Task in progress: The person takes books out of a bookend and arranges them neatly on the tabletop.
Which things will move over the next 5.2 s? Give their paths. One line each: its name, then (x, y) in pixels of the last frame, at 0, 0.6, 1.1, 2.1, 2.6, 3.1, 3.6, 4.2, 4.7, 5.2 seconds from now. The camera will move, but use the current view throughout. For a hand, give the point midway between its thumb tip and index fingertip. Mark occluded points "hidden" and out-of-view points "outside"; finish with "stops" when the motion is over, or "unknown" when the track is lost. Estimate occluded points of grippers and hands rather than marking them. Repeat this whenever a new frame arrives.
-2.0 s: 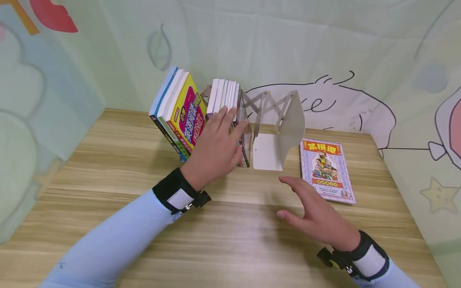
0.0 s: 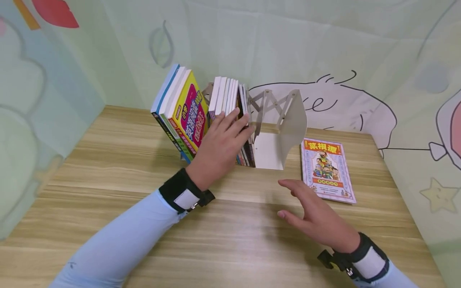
dark red Sherlock Holmes book: (246, 123) (249, 120) (249, 124) (249, 126) (251, 127) (249, 131) (246, 141) (247, 161) (253, 176) (264, 193)
left hand: (239, 135) (250, 139) (246, 137) (243, 139) (248, 142) (234, 138) (224, 144) (218, 158) (220, 174) (226, 191)

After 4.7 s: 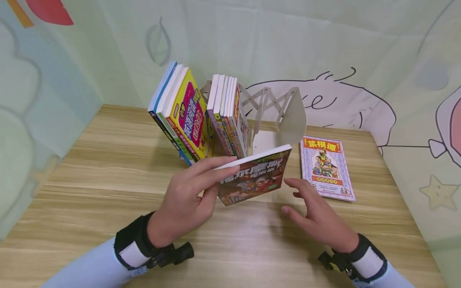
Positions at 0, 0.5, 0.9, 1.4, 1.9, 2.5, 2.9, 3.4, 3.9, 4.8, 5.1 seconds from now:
dark red Sherlock Holmes book: (252, 176) (264, 193) (266, 195) (273, 190) (291, 173) (330, 154) (347, 150) (338, 160) (329, 165) stops
left hand: (219, 174) (225, 191) (227, 192) (230, 185) (227, 173) (231, 180) stops
right hand: (273, 193) (271, 194) (275, 201) (285, 199) (303, 187) (338, 170) (354, 165) (351, 166) (343, 168) (333, 166) (307, 176)

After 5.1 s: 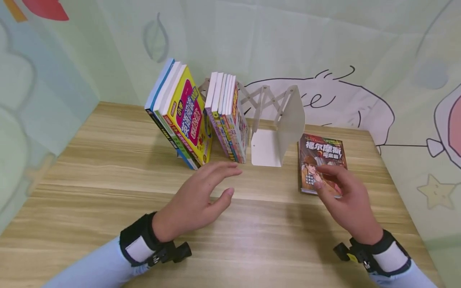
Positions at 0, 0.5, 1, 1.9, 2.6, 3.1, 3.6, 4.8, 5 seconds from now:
white book with pink title banner: (239, 120) (239, 120) (239, 120) (239, 120) (239, 120) (242, 121) (243, 121) (253, 120) (255, 121)
left hand: (230, 180) (229, 178) (228, 174) (229, 138) (231, 113) (228, 113) (229, 114) (246, 120) (247, 121)
right hand: (305, 175) (280, 187) (275, 190) (276, 192) (278, 192) (278, 193) stops

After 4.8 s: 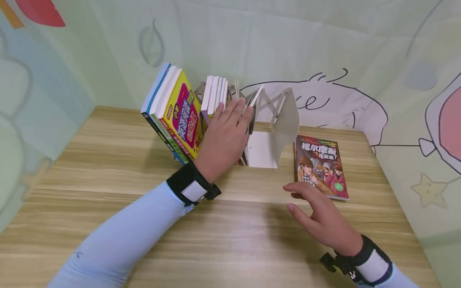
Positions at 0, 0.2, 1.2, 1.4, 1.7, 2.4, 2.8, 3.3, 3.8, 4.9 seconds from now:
white book with pink title banner: (248, 122) (250, 123) (249, 122) (249, 123) (246, 124) (233, 130) (231, 142) (246, 177) (255, 197) (269, 193)
left hand: (241, 122) (243, 123) (246, 127) (243, 126) (237, 125) (216, 125) (207, 140) (217, 171) (222, 187) (217, 174)
right hand: (276, 196) (276, 196) (277, 196) (277, 196) (276, 196) (276, 195) (275, 194) (274, 189) (269, 199) (287, 195)

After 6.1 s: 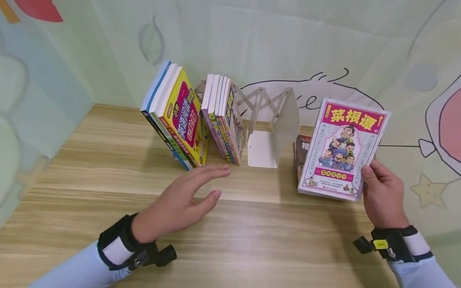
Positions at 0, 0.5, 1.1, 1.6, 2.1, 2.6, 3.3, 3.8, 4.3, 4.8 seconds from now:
white book with pink title banner: (342, 150) (329, 161) (321, 167) stops
left hand: (218, 182) (217, 183) (217, 184) (219, 185) (218, 183) (219, 184) (221, 188) (220, 169) (226, 133) (226, 113)
right hand: (353, 158) (343, 164) (336, 167) (336, 168) (310, 174) (276, 191) (264, 199) stops

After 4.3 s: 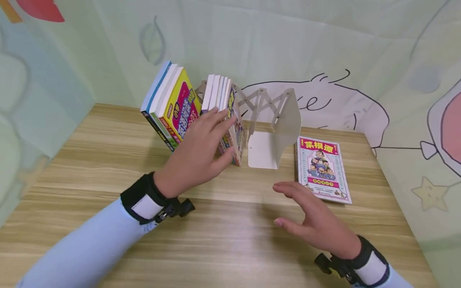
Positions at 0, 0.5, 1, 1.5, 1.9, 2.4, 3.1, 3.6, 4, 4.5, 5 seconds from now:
comic book with yellow and navy title: (235, 122) (235, 122) (235, 122) (237, 122) (239, 123) (241, 122) (243, 124) (252, 126) (252, 126) (249, 128) (243, 136)
left hand: (226, 134) (226, 113) (223, 115) (223, 117) (226, 120) (228, 121) (239, 128) (247, 139) (247, 138) (237, 137) (225, 144)

